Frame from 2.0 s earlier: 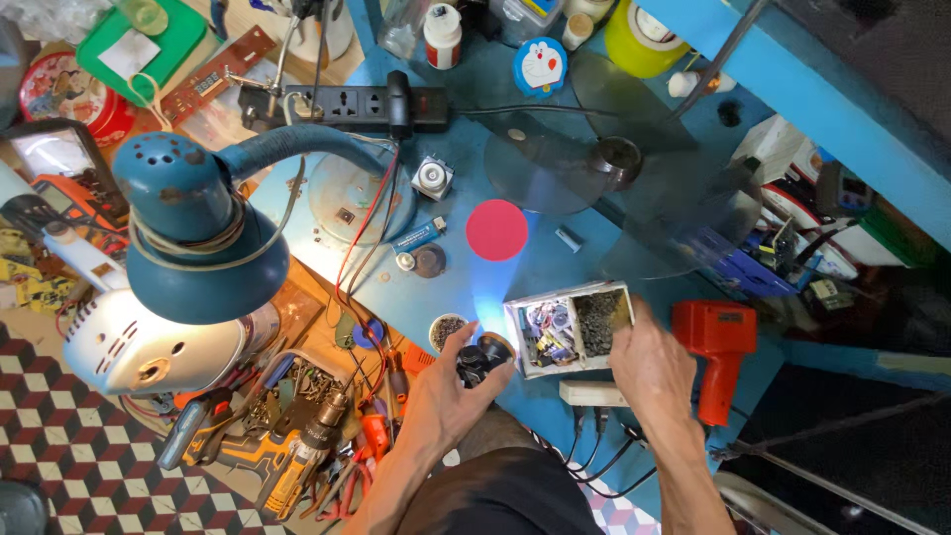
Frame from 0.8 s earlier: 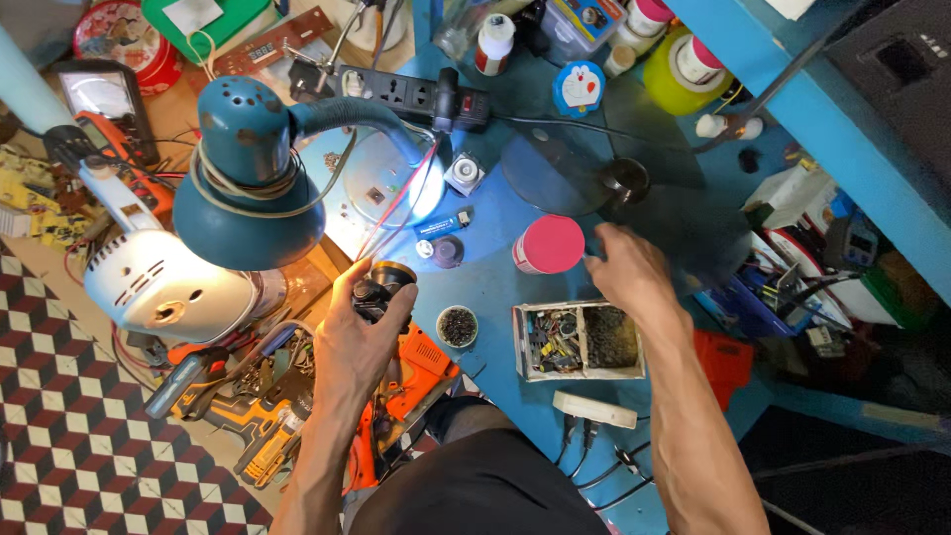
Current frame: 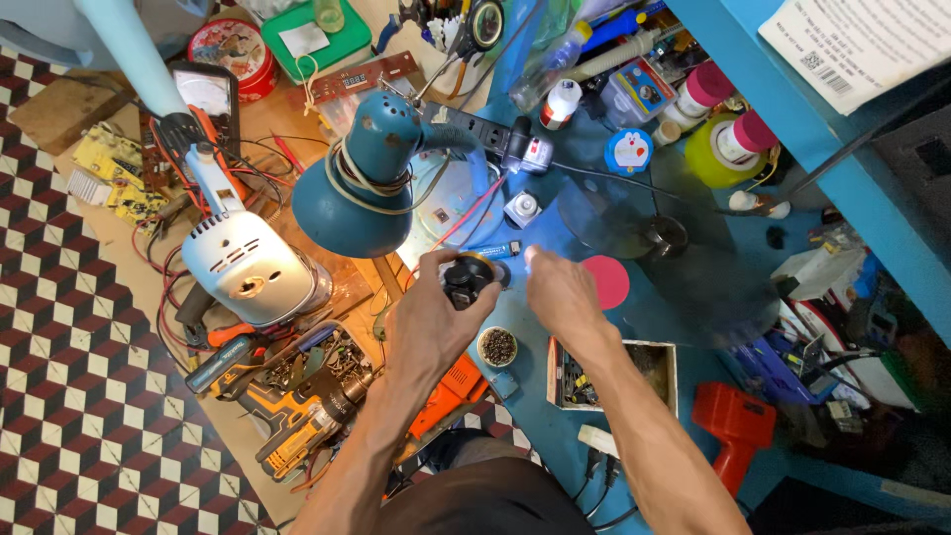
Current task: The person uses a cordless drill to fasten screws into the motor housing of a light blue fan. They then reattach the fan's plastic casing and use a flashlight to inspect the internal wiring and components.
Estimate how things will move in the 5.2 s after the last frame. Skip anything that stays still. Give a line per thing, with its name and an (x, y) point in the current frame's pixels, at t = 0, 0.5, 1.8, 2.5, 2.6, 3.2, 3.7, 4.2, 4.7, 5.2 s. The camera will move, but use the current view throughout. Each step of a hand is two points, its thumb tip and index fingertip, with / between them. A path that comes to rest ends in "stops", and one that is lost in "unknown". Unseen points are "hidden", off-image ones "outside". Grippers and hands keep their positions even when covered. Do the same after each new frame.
black and gold headlamp flashlight: (468, 279) (461, 260) (481, 285) (413, 336) (402, 340) (443, 373) (381, 404) (394, 422) (384, 488) (423, 504)
yellow and black cordless drill: (285, 413) (285, 413) (285, 413) (285, 413) (285, 413) (285, 413) (285, 413) (285, 413) (302, 391) (278, 419)
black power strip: (478, 135) (478, 135) (487, 117) (519, 111) (519, 111) (519, 111) hidden hidden hidden hidden
small white plastic piece: hidden hidden hidden hidden hidden hidden hidden (239, 442) (293, 395) (272, 437)
left hand: (495, 289)/(448, 256) (503, 268)/(444, 240) (511, 292)/(466, 267) (439, 336)/(401, 318) (428, 340)/(390, 324) (470, 379)/(434, 349) (396, 438)/(339, 396) (258, 421)/(259, 422) (291, 362)/(299, 386) (270, 400)/(278, 427)
right hand: (535, 274)/(538, 260) (526, 210)/(527, 190) (526, 157)/(518, 105) (524, 257)/(509, 236) (519, 265)/(503, 244) (506, 281)/(501, 255) (377, 421)/(388, 383) (407, 412)/(400, 406) (403, 485)/(395, 473) (441, 512)/(437, 485)

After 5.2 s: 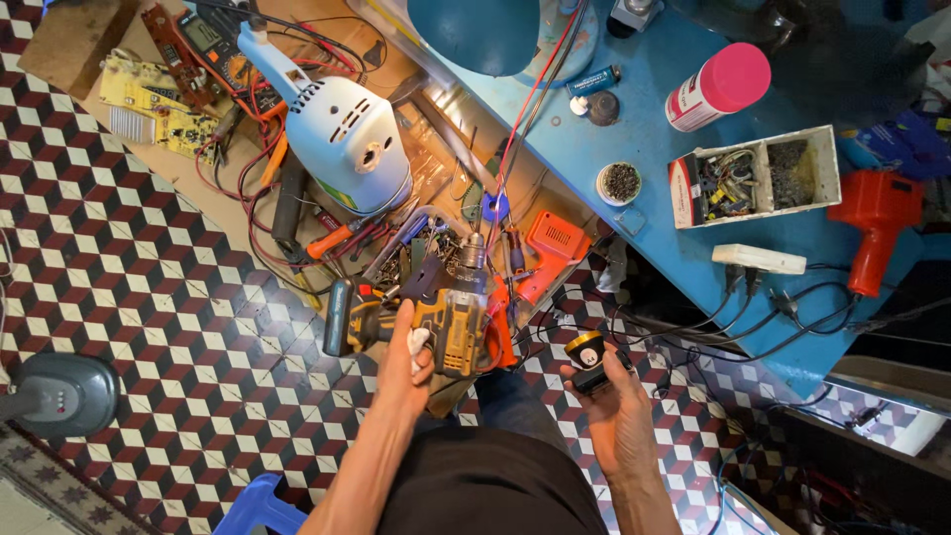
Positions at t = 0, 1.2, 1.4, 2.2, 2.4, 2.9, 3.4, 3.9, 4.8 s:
black and gold headlamp flashlight: (588, 360) (635, 357) (636, 343) (488, 333) (489, 341) (458, 327) (473, 339) stops
yellow and black cordless drill: (423, 320) (548, 237) (540, 226) (527, 215) stops
small white plastic piece: (419, 340) (556, 258) (559, 247) hidden hidden hidden hidden hidden (378, 259)
left hand: (406, 307)/(421, 331) (532, 232)/(563, 236) (535, 228)/(564, 236) (419, 296)/(408, 289) (416, 295)/(405, 295) (445, 244)/(446, 234) (440, 239)/(451, 234) (435, 243)/(437, 235) (400, 251)/(392, 252)
right hand: (614, 358)/(593, 344) (665, 345)/(639, 332) (664, 332)/(634, 318) (474, 333)/(498, 316) (472, 337)/(494, 323) (432, 327)/(476, 301) (446, 338)/(489, 313) stops

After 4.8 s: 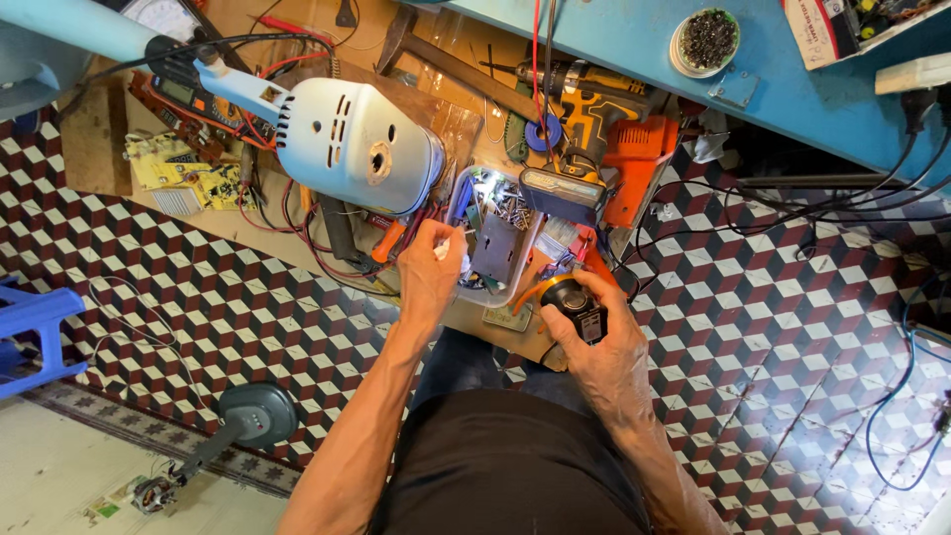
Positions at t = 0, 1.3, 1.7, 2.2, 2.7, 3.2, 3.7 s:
black and gold headlamp flashlight: (574, 306) (532, 344) (521, 346) (524, 362) (536, 376) (537, 381) (538, 373)
dark flat rectangular plate: (495, 245) (424, 270) (423, 255) (425, 277) stops
small white plastic piece: (441, 248) (398, 290) (403, 275) hidden hidden hidden hidden
left hand: (460, 231)/(452, 234) (421, 287)/(410, 286) (425, 270)/(416, 271) (432, 285)/(441, 260) (449, 309)/(455, 300) (465, 291)/(472, 282) (416, 261)/(422, 254)
right hand: (547, 313)/(581, 274) (509, 344)/(548, 326) (495, 341)/(536, 322) (502, 354)/(540, 340) (516, 369)/(549, 354) (518, 376)/(551, 361) (518, 365)/(550, 349)

